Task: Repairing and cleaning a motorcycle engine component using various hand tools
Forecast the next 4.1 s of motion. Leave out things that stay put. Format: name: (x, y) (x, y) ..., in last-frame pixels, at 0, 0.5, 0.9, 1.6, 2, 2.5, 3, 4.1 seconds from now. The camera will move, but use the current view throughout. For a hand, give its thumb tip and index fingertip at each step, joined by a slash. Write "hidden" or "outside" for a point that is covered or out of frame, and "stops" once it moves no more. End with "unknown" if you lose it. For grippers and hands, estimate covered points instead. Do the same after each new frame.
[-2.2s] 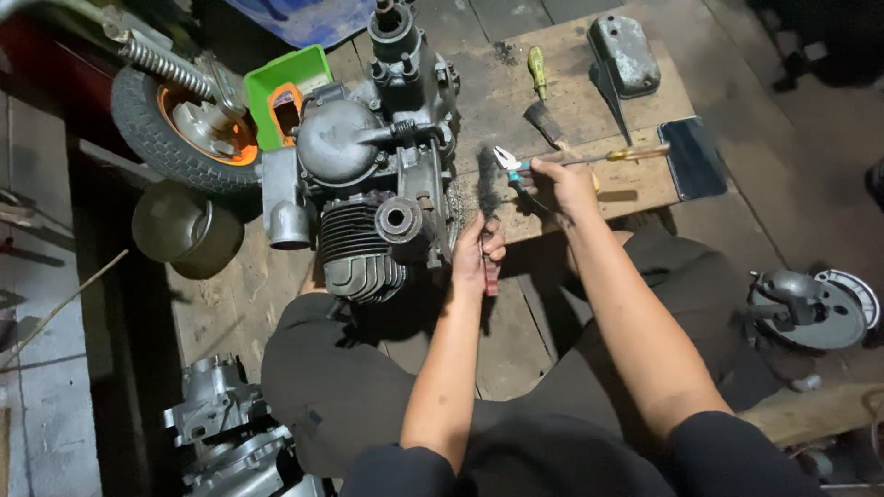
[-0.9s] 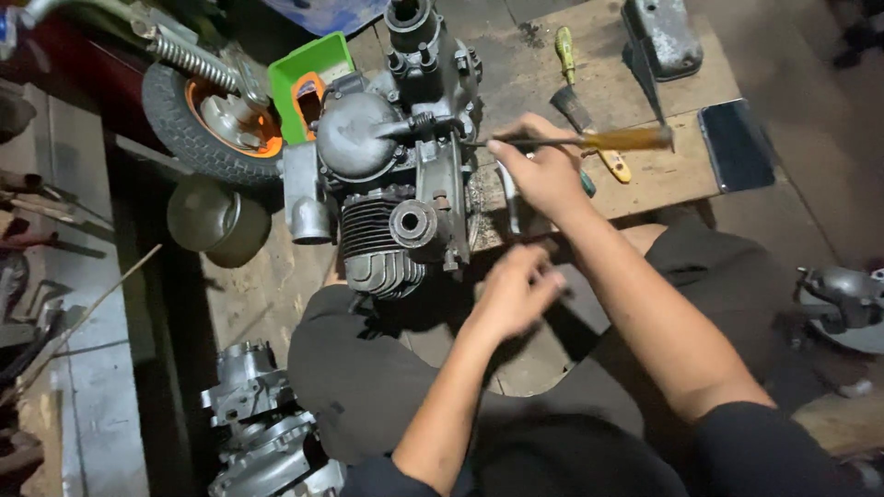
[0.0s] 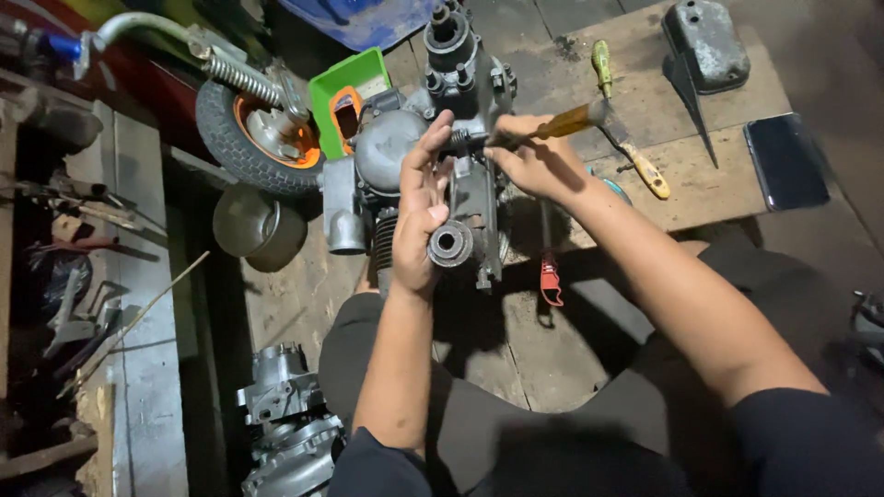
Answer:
amber-handled screwdriver: (543, 131) (540, 149) (542, 142) (539, 131) (533, 134) (532, 130) (515, 139) (536, 125)

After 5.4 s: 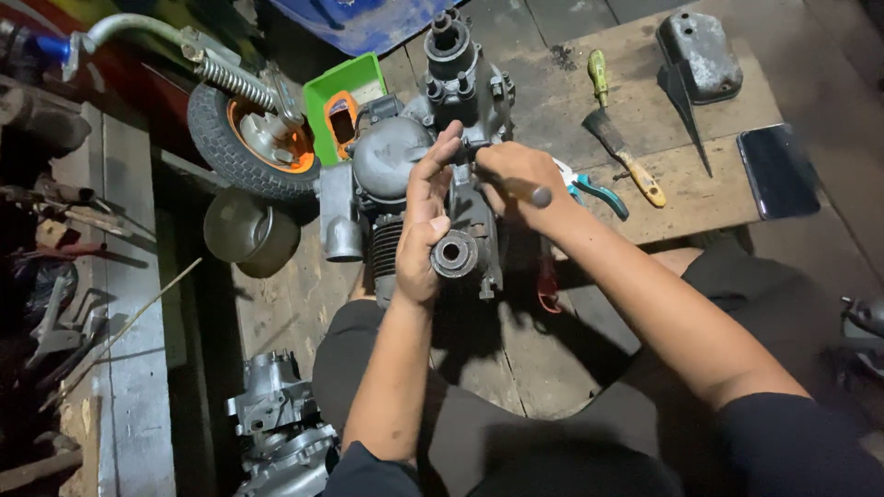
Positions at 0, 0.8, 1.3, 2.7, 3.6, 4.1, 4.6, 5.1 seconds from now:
amber-handled screwdriver: (508, 185) (512, 204) (551, 171) (542, 209) (560, 198) (541, 198) (508, 117) (468, 111)
left hand: (448, 225)/(457, 138) (449, 223)/(458, 138) (447, 222)/(456, 137) (447, 223)/(456, 137) (449, 224)/(456, 139) (446, 225)/(442, 139) (431, 227)/(400, 155) (427, 226)/(405, 160)
right hand: (486, 180)/(478, 168) (481, 180)/(485, 182) (488, 167)/(490, 164) (497, 172)/(494, 174) (492, 170)/(494, 165) (481, 171)/(482, 160) (447, 126)/(460, 124) (444, 131)/(448, 131)

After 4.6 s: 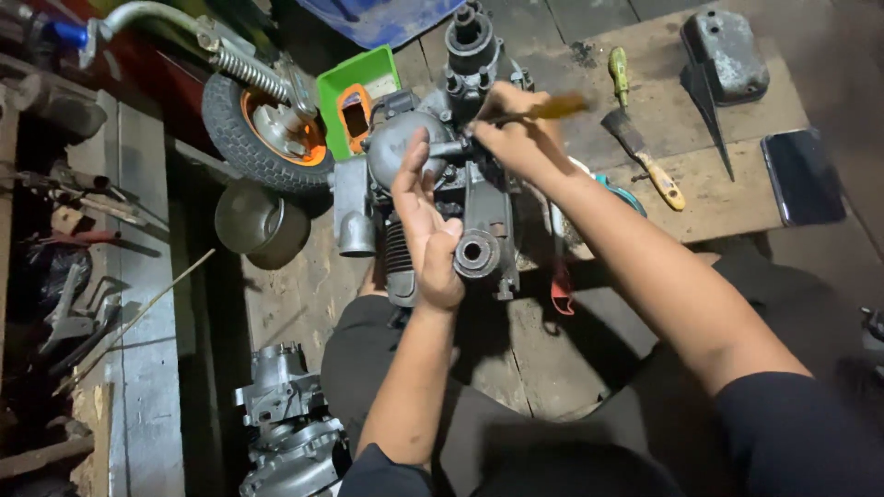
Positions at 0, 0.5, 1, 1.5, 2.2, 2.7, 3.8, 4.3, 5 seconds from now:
amber-handled screwdriver: (532, 113) (489, 106) (506, 114) (674, 167) (694, 208) (660, 189) (689, 206) (689, 218) (564, 173)
red-handled wire brush: (559, 257) (559, 257) (559, 257) (559, 257) (572, 250) (570, 228) (557, 238) (546, 245) (571, 292)
left hand: (457, 225)/(426, 150) (453, 224)/(431, 155) (457, 226)/(435, 154) (551, 376)/(558, 344) (588, 283)/(564, 292) (571, 265)/(561, 265) (550, 257)/(561, 272) (572, 277)/(553, 285) (545, 374)/(547, 371)
right hand: (468, 122)/(482, 119) (464, 126)/(469, 127) (454, 129)/(461, 126) (614, 137)/(623, 145) (628, 176)/(637, 180) (602, 167)/(611, 170) (619, 191)/(626, 195) (616, 188)/(620, 188) (519, 174)/(525, 173)

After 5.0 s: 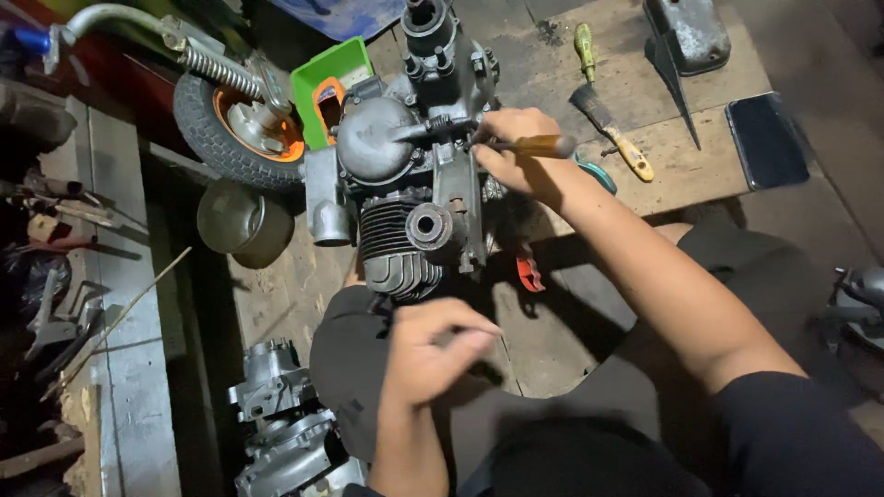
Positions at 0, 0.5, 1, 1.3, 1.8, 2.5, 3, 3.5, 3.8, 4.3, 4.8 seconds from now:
amber-handled screwdriver: (517, 145) (489, 115) (470, 104) (459, 98) (565, 78) (557, 123) stops
red-handled wire brush: (525, 262) (525, 262) (525, 262) (525, 262) (525, 262) (525, 262) (522, 204) (537, 178) (525, 186) (514, 179) (518, 180)
left hand: (494, 333)/(497, 332) (452, 245)/(406, 208) (451, 245)/(404, 206) (452, 245)/(406, 205) (457, 248)/(406, 203) (459, 247)/(408, 203) (383, 202)/(404, 182) (396, 136)/(389, 133) stops
right hand: (476, 149)/(482, 148) (467, 133)/(473, 133) (466, 129)/(478, 140) (461, 144)/(473, 152) (502, 133)/(499, 126) (510, 237)/(540, 222) (530, 255)/(545, 202) (523, 230)/(568, 181) (544, 227)/(542, 203) (533, 221)/(528, 200) (544, 217)/(540, 198)

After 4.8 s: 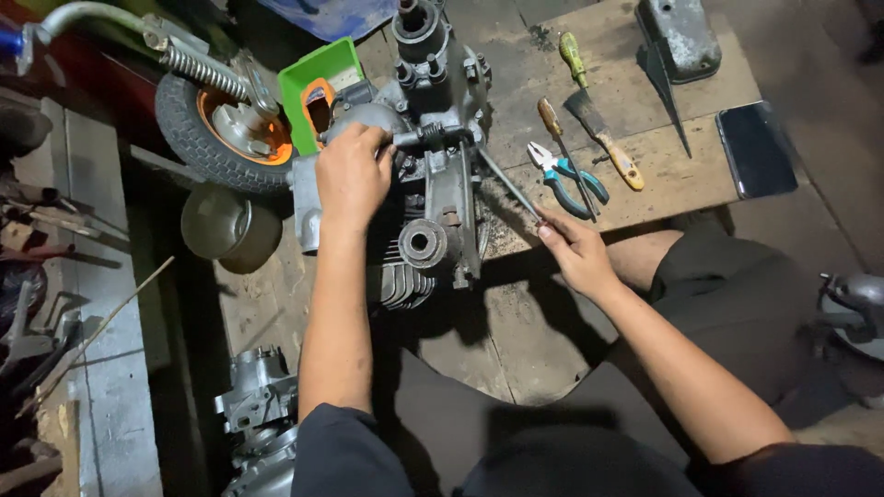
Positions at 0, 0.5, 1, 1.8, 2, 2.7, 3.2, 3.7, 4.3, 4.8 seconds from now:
red-handled wire brush: (522, 200) (518, 204) (533, 202) (539, 172) (522, 189) (538, 155) (518, 167) (524, 161) (509, 157) (517, 141)
right hand: (542, 229)/(538, 209) (536, 230)/(532, 211) (552, 235)/(549, 217) (558, 198)/(551, 185) (541, 206)/(535, 192) (557, 176)/(546, 168) (530, 185)/(522, 173) (539, 181)/(533, 173) (539, 202)/(526, 176) (534, 188)/(519, 156)

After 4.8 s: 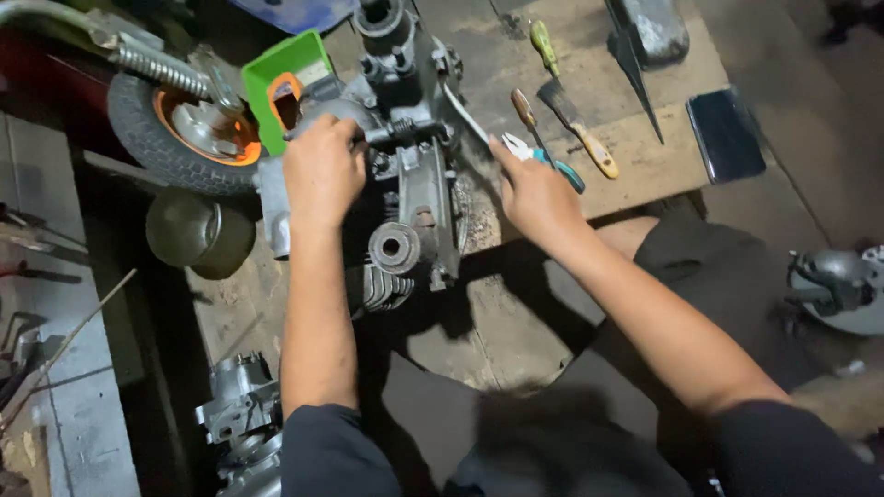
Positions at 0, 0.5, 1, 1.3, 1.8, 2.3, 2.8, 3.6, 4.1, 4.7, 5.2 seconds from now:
red-handled wire brush: (483, 139) (508, 167) (523, 167) (495, 198) (497, 201) (488, 176) (508, 179) (518, 150) (491, 209) (497, 199) (514, 170)
left hand: (362, 151)/(354, 146) (361, 147)/(353, 143) (360, 147)/(356, 144) (361, 148)/(357, 145) (361, 147)/(356, 147) (360, 150)/(352, 145) (360, 155)/(353, 148) (361, 149)/(353, 144) (360, 145)/(355, 139) (359, 143)/(352, 141) (372, 210)/(397, 216)
right hand: (508, 182)/(492, 149) (527, 198)/(522, 173) (536, 203)/(533, 183) (508, 225)/(503, 205) (517, 230)/(510, 209) (518, 217)/(506, 188) (526, 212)/(515, 186) (533, 191)/(534, 165) (509, 235)/(505, 214) (499, 230)/(507, 231) (501, 212)/(503, 211)

